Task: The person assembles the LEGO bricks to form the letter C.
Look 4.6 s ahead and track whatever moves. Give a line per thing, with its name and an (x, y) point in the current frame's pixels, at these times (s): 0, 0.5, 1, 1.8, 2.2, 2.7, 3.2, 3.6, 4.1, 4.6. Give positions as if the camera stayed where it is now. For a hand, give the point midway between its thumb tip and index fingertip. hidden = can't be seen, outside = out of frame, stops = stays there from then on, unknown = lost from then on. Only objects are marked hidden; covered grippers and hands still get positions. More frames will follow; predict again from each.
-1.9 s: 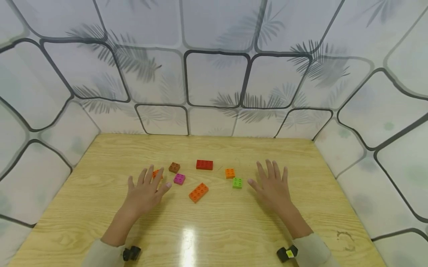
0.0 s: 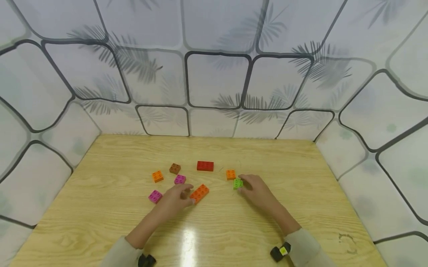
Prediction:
long orange LEGO brick: (199, 194) (200, 194) (201, 194) (204, 195) (206, 195) stops
lime green square LEGO brick: (238, 183) (238, 183) (238, 184) (231, 186) (229, 189) (224, 190) (221, 191) stops
left hand: (195, 193) (196, 197) (197, 196) (198, 194) (201, 194) (203, 194) (204, 194) (205, 194) (205, 193) (197, 192)
right hand: (238, 182) (237, 183) (236, 183) (229, 185) (226, 187) (221, 190) (219, 192) stops

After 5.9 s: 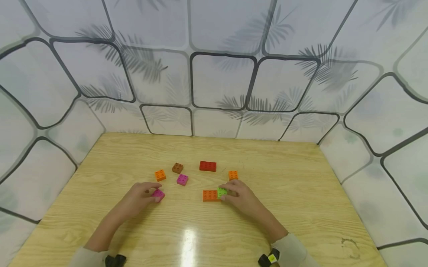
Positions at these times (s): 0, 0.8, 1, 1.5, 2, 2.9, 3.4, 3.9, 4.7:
magenta square LEGO brick: (158, 195) (160, 196) (160, 196) (166, 193) (177, 189) (199, 190) (202, 192) stops
left hand: (161, 191) (161, 195) (162, 196) (168, 192) (180, 189) (202, 193) (205, 193) stops

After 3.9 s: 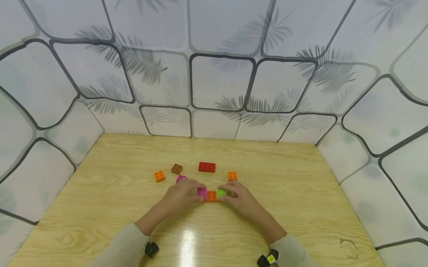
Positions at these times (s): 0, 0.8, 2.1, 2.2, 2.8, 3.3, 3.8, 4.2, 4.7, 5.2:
magenta square LEGO brick: (181, 179) (181, 179) (182, 181) (182, 181) (183, 183) (184, 184) (188, 182) (190, 181) (195, 183) (199, 185)
left hand: (205, 194) (204, 191) (183, 178) (183, 179) (184, 183) (186, 184) (190, 182) (191, 182) (197, 184) (201, 186)

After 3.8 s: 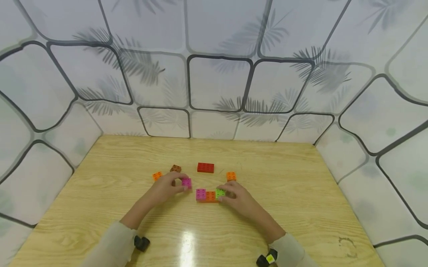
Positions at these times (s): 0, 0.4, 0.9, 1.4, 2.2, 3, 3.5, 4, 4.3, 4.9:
magenta square LEGO brick: (187, 183) (189, 182) (193, 184) (198, 186) (201, 190) stops
left hand: (189, 183) (190, 183) (195, 184) (200, 187) (203, 191) (204, 191) (204, 191) (204, 191) (203, 190) (185, 179)

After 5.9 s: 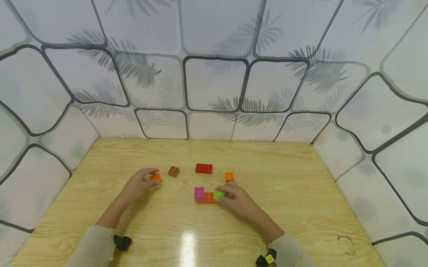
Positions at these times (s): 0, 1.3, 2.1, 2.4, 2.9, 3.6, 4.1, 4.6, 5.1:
orange square LEGO brick: (156, 178) (161, 179) (167, 179) (172, 179) (178, 179) (190, 181) (196, 187) (199, 187) (199, 188)
left hand: (160, 175) (163, 177) (169, 177) (174, 178) (180, 178) (192, 181) (199, 186) (202, 187) (203, 188)

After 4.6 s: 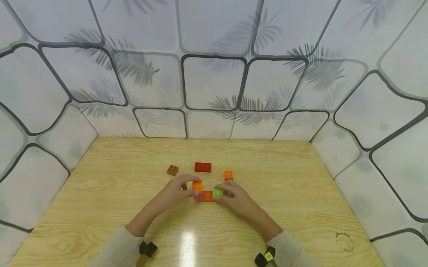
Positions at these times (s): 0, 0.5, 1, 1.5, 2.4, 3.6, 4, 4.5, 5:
brown square LEGO brick: (173, 170) (173, 170) (173, 170) (173, 170) (173, 170) (174, 172) (174, 174) (179, 176) (185, 180)
left hand: (200, 186) (201, 187) (201, 187) (191, 180) (175, 167) (175, 171) (176, 172) (180, 175) (187, 179)

